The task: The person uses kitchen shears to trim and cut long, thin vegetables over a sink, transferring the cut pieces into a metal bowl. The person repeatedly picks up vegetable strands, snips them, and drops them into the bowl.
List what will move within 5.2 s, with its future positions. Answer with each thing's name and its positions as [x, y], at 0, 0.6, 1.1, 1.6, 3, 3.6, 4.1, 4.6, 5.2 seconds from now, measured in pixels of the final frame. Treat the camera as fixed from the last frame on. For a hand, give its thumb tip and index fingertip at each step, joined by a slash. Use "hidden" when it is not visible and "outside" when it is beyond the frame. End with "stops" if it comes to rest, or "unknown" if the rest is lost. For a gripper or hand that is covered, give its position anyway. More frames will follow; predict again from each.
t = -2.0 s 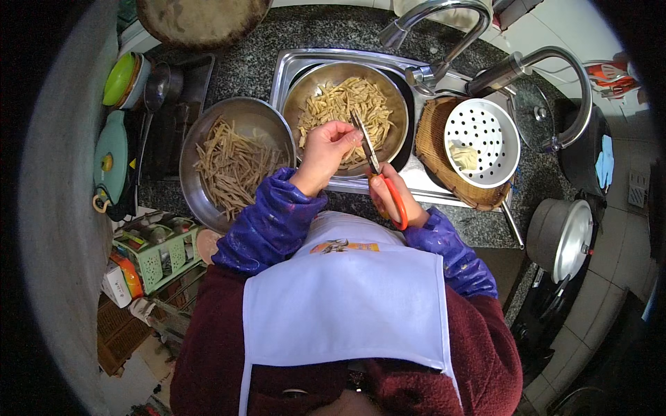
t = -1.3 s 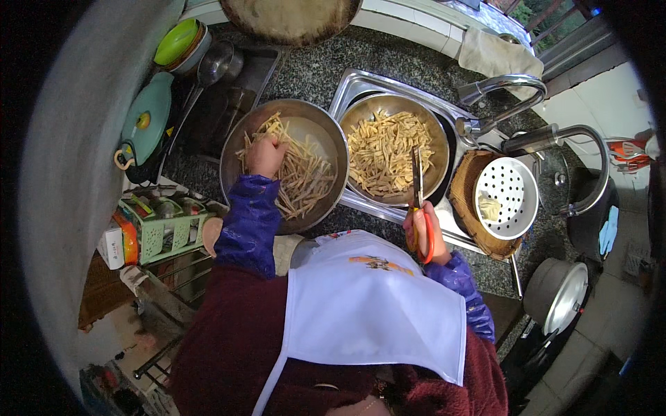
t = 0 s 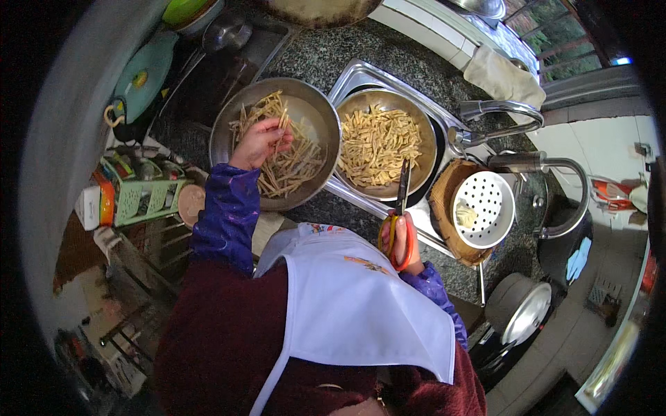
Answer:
orange-handled kitchen shears: [401, 213] [400, 209] [393, 202] [387, 201] [380, 198] [387, 200] [391, 199] [401, 199] [402, 200]
small bunch of pale vegetable strands: [282, 127] [379, 125] [378, 173] [375, 159] [364, 162] [370, 160] hidden hidden hidden
left hand: [282, 129]/[290, 124] [374, 145]/[381, 118] [386, 167]/[387, 160] [375, 155]/[376, 157] [354, 167]/[357, 165] [370, 159]/[372, 157] [374, 162]/[378, 159] [366, 158]/[374, 146] [302, 157]/[300, 153]
right hand: [399, 216]/[390, 214] [398, 214]/[390, 215] [382, 207]/[384, 202] [378, 207]/[380, 204] [376, 207]/[373, 195] [384, 207]/[379, 195] [386, 205]/[382, 197] [403, 200]/[392, 195] [405, 203]/[391, 201]

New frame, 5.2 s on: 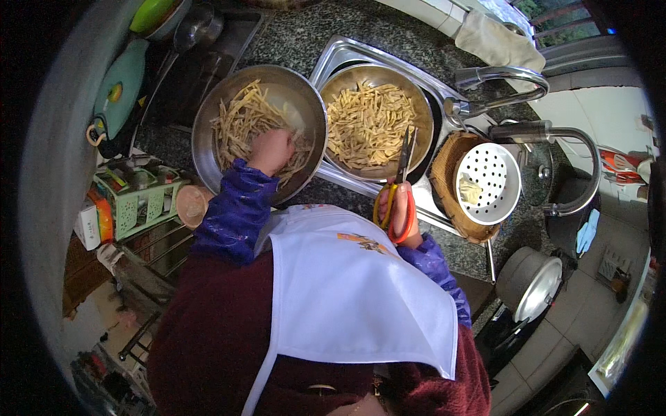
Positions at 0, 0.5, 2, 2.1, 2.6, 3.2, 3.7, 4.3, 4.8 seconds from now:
orange-handled kitchen shears: [400, 182] [401, 183] [387, 175] [388, 175] [389, 176] [397, 179] [397, 180] [372, 185] [387, 179]
small bunch of pale vegetable strands: hidden [287, 107] [379, 137] [379, 138] [368, 126] hidden hidden hidden hidden
pale vegetable strand: hidden hidden hidden hidden hidden hidden hidden [329, 152] [363, 165]
left hand: [289, 145]/[287, 141] [287, 119]/[282, 117] [358, 146]/[363, 143] [356, 147]/[362, 145] [355, 135]/[360, 133] [342, 122]/[341, 105] [291, 147]/[284, 143] [337, 130]/[337, 128] [359, 158]/[360, 151]
right hand: [403, 185]/[388, 183] [402, 185]/[389, 183] [381, 177]/[375, 171] [386, 177]/[376, 171] [388, 180]/[376, 175] [393, 181]/[384, 177] [400, 182]/[386, 178] [367, 197]/[366, 182] [380, 182]/[376, 181]

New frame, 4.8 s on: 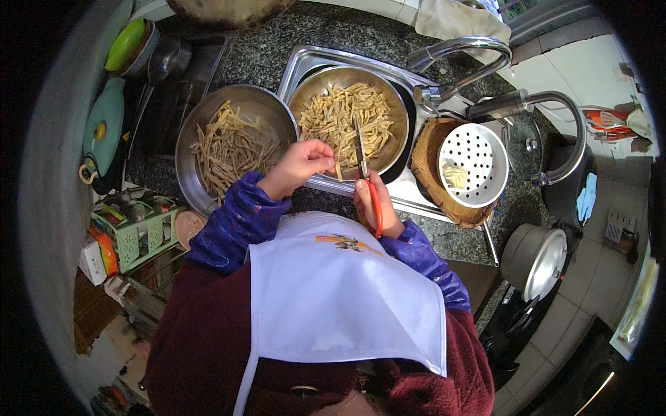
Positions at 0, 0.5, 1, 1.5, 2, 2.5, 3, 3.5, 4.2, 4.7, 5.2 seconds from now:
orange-handled kitchen shears: [364, 177] [379, 173] [380, 184] [365, 181] [390, 179] [385, 179] [378, 182] [352, 179] [359, 178] [362, 177] [372, 180]
small bunch of pale vegetable strands: hidden hidden hidden hidden hidden [273, 147] [264, 134] [315, 138] [326, 141] [341, 138] hidden
left hand: [332, 160]/[333, 154] [336, 153]/[337, 142] [341, 152]/[340, 152] [348, 154]/[345, 141] [268, 149]/[265, 148] [269, 139]/[276, 133] [256, 130]/[258, 125] [315, 139]/[314, 135] [329, 142]/[329, 142] [330, 139]/[329, 133] [271, 124]/[273, 120]
right hand: [356, 181]/[354, 181] [378, 175]/[368, 176] [377, 186]/[368, 185] [358, 187]/[355, 184] [390, 180]/[376, 182] [385, 182]/[372, 184] [378, 185]/[367, 186] [347, 187]/[342, 180] [352, 185]/[350, 180] [353, 185]/[352, 181] [362, 188]/[362, 181]

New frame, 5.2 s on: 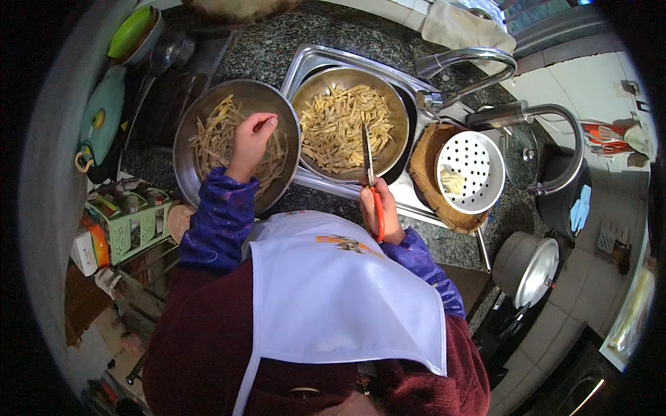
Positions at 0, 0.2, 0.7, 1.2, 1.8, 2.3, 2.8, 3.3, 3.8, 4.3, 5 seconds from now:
orange-handled kitchen shears: [371, 182] [370, 183] [370, 183] [346, 184] [356, 179] [359, 179] [359, 182] [373, 178] [371, 180] [365, 182] [352, 179]
small bunch of pale vegetable strands: hidden hidden [274, 128] [296, 141] [330, 149] [338, 125] [338, 140] [338, 144] hidden hidden hidden
pale vegetable strand: hidden hidden hidden hidden hidden hidden hidden hidden hidden [277, 128] [328, 151]
left hand: [274, 121]/[275, 117] [264, 127]/[263, 125] [272, 141]/[266, 141] [296, 135]/[302, 133] [325, 148]/[330, 141] [329, 131]/[332, 122] [343, 138]/[341, 118] [343, 138]/[343, 115] [278, 106]/[281, 99] [270, 141]/[272, 141] [337, 141]/[339, 146]
right hand: [361, 190]/[361, 182] [360, 192]/[361, 184] [365, 188]/[361, 186] [341, 197]/[341, 183] [345, 187]/[346, 177] [352, 187]/[349, 184] [354, 193]/[348, 184] [368, 184]/[360, 181] [377, 183]/[359, 180] [369, 187]/[354, 181] [346, 187]/[343, 184]

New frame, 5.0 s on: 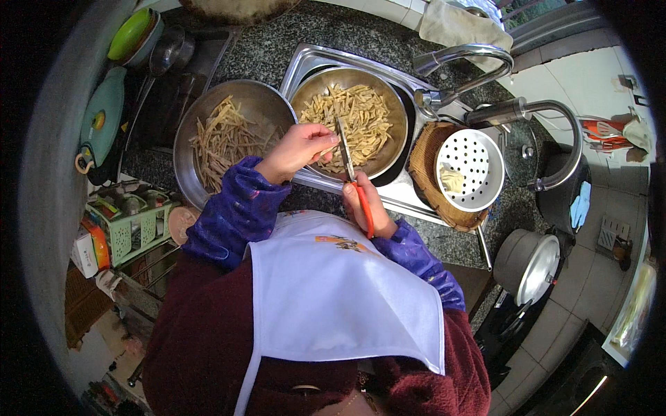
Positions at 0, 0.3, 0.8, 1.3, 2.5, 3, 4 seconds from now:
orange-handled kitchen shears: [352, 178] [370, 176] [369, 177] [371, 177] [351, 180] [366, 175] [359, 180]
pale vegetable strand: hidden hidden [271, 130] hidden [326, 133] hidden hidden
left hand: [336, 140]/[338, 145] [285, 105]/[286, 96] [270, 139]/[267, 139] [282, 156]/[276, 157] [326, 134]/[323, 126] [313, 117]/[310, 103] [278, 136]/[277, 133]
right hand: [345, 185]/[342, 183] [367, 178]/[357, 178] [368, 178]/[359, 181] [369, 181]/[359, 179] [348, 186]/[341, 181] [362, 179]/[354, 181] [353, 188]/[350, 185]

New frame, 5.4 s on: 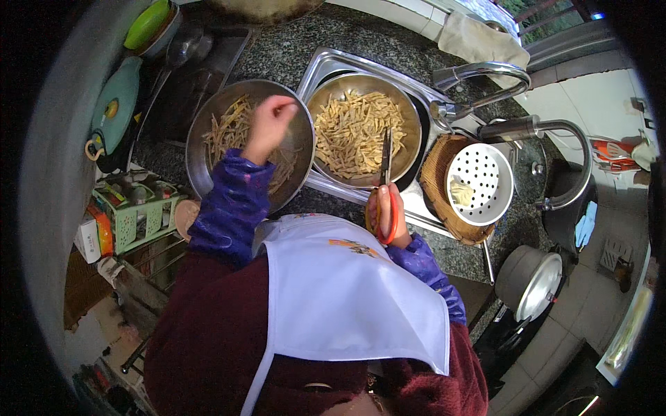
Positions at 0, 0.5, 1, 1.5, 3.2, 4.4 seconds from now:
orange-handled kitchen shears: [384, 185] [383, 186] [383, 187] [376, 190] [376, 190] [365, 188]
small bunch of pale vegetable strands: hidden [281, 118] [288, 118] [332, 130] hidden hidden
pale vegetable strand: hidden hidden hidden hidden [297, 123] [347, 150]
left hand: [296, 111]/[294, 105] [281, 132]/[275, 132] [290, 128]/[285, 129] [334, 127]/[342, 122] [292, 128]/[295, 121] [348, 153]/[349, 147]
right hand: [381, 187]/[373, 190] [381, 188]/[372, 191] [382, 189]/[372, 189] [370, 194]/[366, 191] [371, 192]/[365, 191] [356, 199]/[357, 193]

